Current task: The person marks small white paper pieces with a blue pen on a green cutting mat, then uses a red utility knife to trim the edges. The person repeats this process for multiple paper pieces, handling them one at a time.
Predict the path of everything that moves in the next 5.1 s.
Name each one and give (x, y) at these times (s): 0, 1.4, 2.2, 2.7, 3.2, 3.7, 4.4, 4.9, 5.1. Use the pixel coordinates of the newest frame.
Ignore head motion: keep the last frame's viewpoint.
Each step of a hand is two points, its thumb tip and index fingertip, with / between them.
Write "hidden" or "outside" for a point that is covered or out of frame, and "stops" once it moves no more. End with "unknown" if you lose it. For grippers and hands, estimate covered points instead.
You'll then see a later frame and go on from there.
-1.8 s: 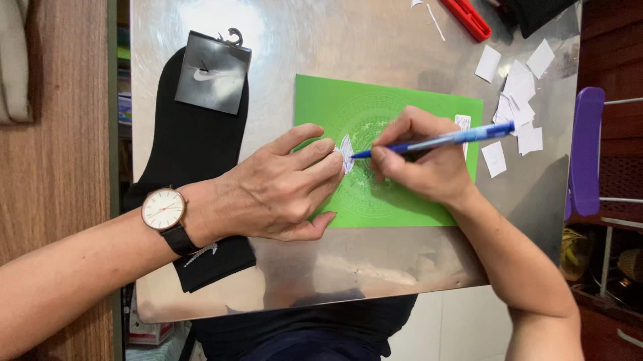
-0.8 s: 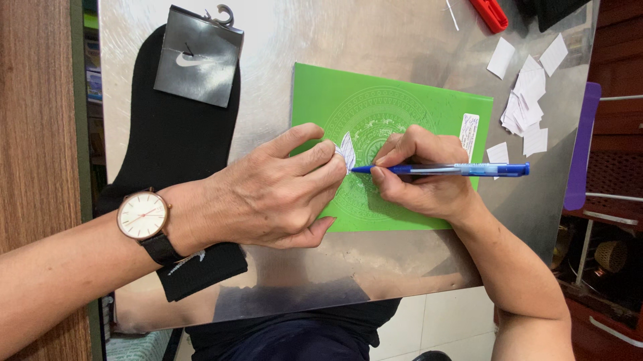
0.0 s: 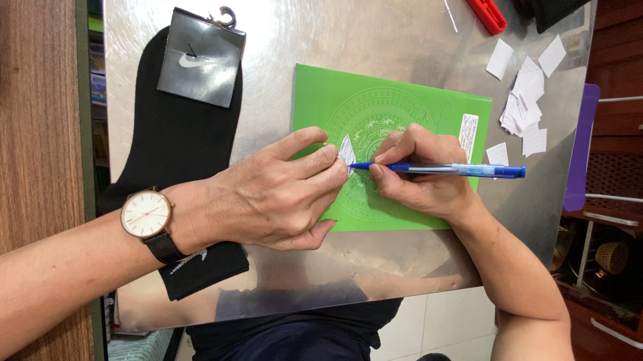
leaf-shaped white paper piece: (346, 155) (345, 155) (345, 164) (346, 163) (346, 163) (345, 161) (354, 168) stops
left hand: (331, 222)/(329, 175) (330, 220)/(327, 171) (329, 223)/(326, 178) (328, 223)/(325, 179) (328, 223)/(326, 179) (328, 222)/(327, 177) (324, 233)/(329, 184) stops

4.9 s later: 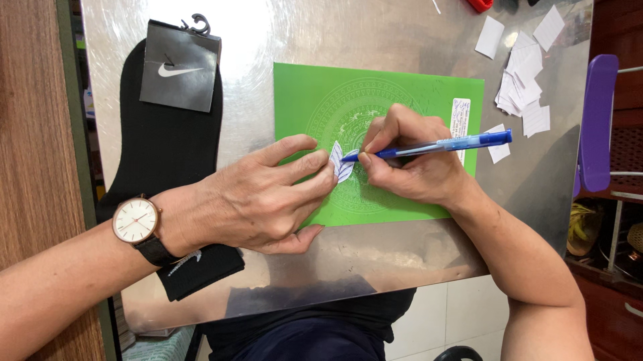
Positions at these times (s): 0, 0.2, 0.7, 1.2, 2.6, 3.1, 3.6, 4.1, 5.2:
blue pen: (428, 147) (424, 147) (428, 158) (425, 155) (410, 158) (426, 151) (426, 157) (421, 157) (419, 165)
right hand: (362, 157)/(383, 149) (358, 152)/(379, 144) (362, 168)/(381, 160) (359, 163)/(379, 157) (361, 169)/(370, 162) (361, 165)/(380, 156) (360, 167)/(380, 158) (357, 163)/(377, 154) (354, 168)/(373, 159)

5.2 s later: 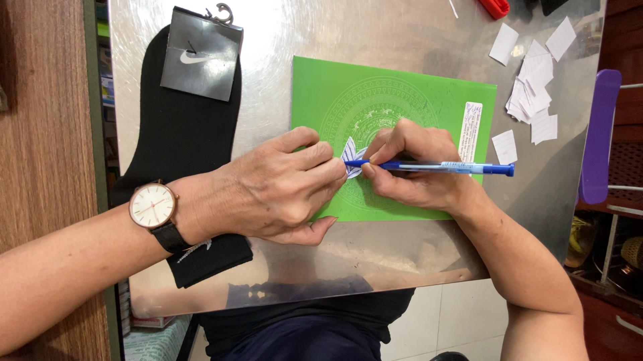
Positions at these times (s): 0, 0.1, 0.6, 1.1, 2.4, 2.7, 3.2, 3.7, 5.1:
blue pen: (432, 166) (430, 163) (432, 166) (434, 159) (442, 155) (454, 155) (434, 167) (431, 170) (444, 156)
left hand: (330, 218)/(329, 174) (330, 219)/(329, 174) (331, 217)/(330, 173) (329, 218)/(328, 174) (326, 218)/(334, 174) (326, 219)/(335, 173) (325, 222)/(327, 175) (325, 222)/(322, 179) (326, 219)/(344, 164)
right hand: (366, 168)/(386, 159) (366, 163)/(387, 155) (368, 160)/(389, 153) (371, 149)/(391, 142) (376, 152)/(398, 147) (385, 153)/(406, 149) (370, 165)/(392, 158) (367, 165)/(388, 157) (379, 145)/(399, 141)

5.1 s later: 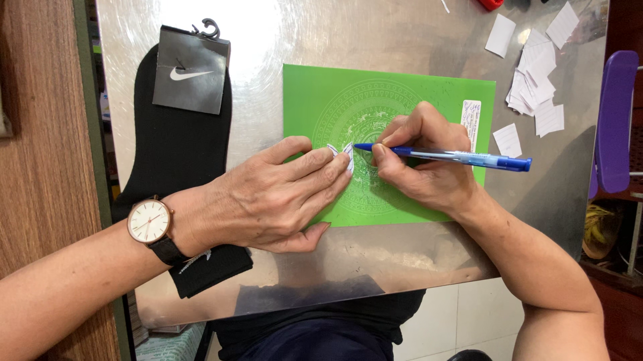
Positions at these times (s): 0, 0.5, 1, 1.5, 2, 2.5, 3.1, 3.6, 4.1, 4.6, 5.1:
blue pen: (442, 155) (442, 158) (441, 169) (459, 164) (432, 165) (426, 151) (425, 152) (437, 159) (434, 162) (422, 164) (423, 162)
leaf-shaped white paper piece: (345, 158) (345, 161) (345, 162) (346, 165) (346, 154) (340, 151) (341, 148) (349, 156) (344, 183) (337, 192) (348, 188)
left hand: (325, 224)/(341, 168) (325, 224)/(339, 167) (326, 224)/(332, 169) (321, 225)/(331, 178) (306, 201)/(330, 155) (307, 173)/(333, 137) (309, 171)/(332, 138) (311, 179)/(338, 138) (320, 200)/(337, 180) (322, 207)/(328, 188) (323, 238)/(340, 180)
right hand: (375, 147)/(395, 142) (376, 154)/(397, 149) (373, 167)/(394, 161) (386, 167)/(406, 159) (366, 171)/(386, 164) (361, 150)/(376, 142) (361, 158)/(377, 151) (372, 169)/(388, 162) (380, 171)/(396, 162) (370, 172)/(385, 163) (372, 170)/(383, 161)

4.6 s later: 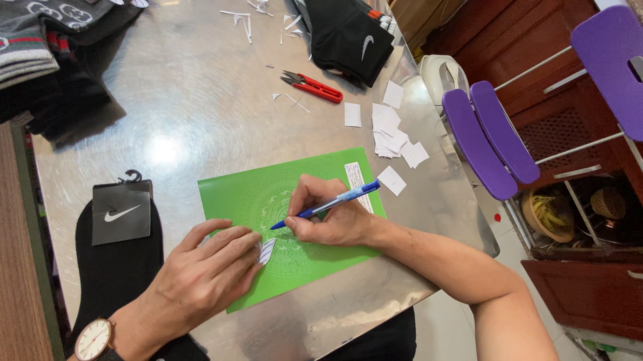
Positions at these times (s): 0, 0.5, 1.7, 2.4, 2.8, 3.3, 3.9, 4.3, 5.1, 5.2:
blue pen: (327, 206) (326, 205) (317, 198) (309, 195) (252, 177) (191, 176) (181, 179) (161, 177) (174, 168) (173, 170)
leaf-shaped white paper piece: (265, 250) (272, 244) (267, 230) (265, 214) (193, 190) (147, 190) (140, 198) (137, 206) (142, 198) (142, 197)
black Nike socks with tag: (117, 278) (117, 278) (117, 278) (117, 278) (138, 297) (134, 290) (135, 286) (135, 287) (142, 277) (142, 276)
left hand: (257, 266)/(255, 249) (264, 293)/(262, 239) (262, 276)/(253, 233) (210, 231)/(197, 220) (137, 231)/(110, 228) (121, 222)/(107, 227) (127, 223)/(110, 232) stops
right hand: (290, 226)/(299, 215) (290, 224)/(296, 213) (285, 199)/(280, 188) (275, 208)/(279, 192) (202, 180)/(208, 166) (149, 178)/(155, 164) (145, 193)/(146, 176) (115, 197)/(113, 173) (133, 191)/(133, 165) (135, 196)/(133, 166)

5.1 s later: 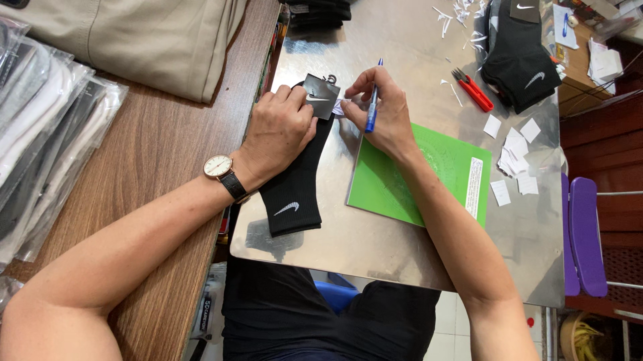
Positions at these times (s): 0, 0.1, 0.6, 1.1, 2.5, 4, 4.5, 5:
blue pen: (374, 98) (372, 99) (371, 102) (377, 97) hidden outside (495, 194) (594, 136)
black Nike socks with tag: (297, 162) (297, 163) (298, 163) (297, 163) outside stops
black Nike socks: (520, 58) (520, 58) (520, 58) (520, 58) (520, 58) (486, 77) (355, 171) (395, 118)
left hand: (319, 118)/(304, 117) (319, 118)/(304, 117) (318, 118)/(304, 117) (324, 121)/(306, 115) (336, 6)/outside (365, 177)/(372, 104) (311, 151)/(333, 88) (348, 207)/(360, 148)
right hand: (337, 100)/(351, 82) (336, 104)/(350, 82) (329, 113)/(347, 87) (329, 99)/(349, 78) unknown

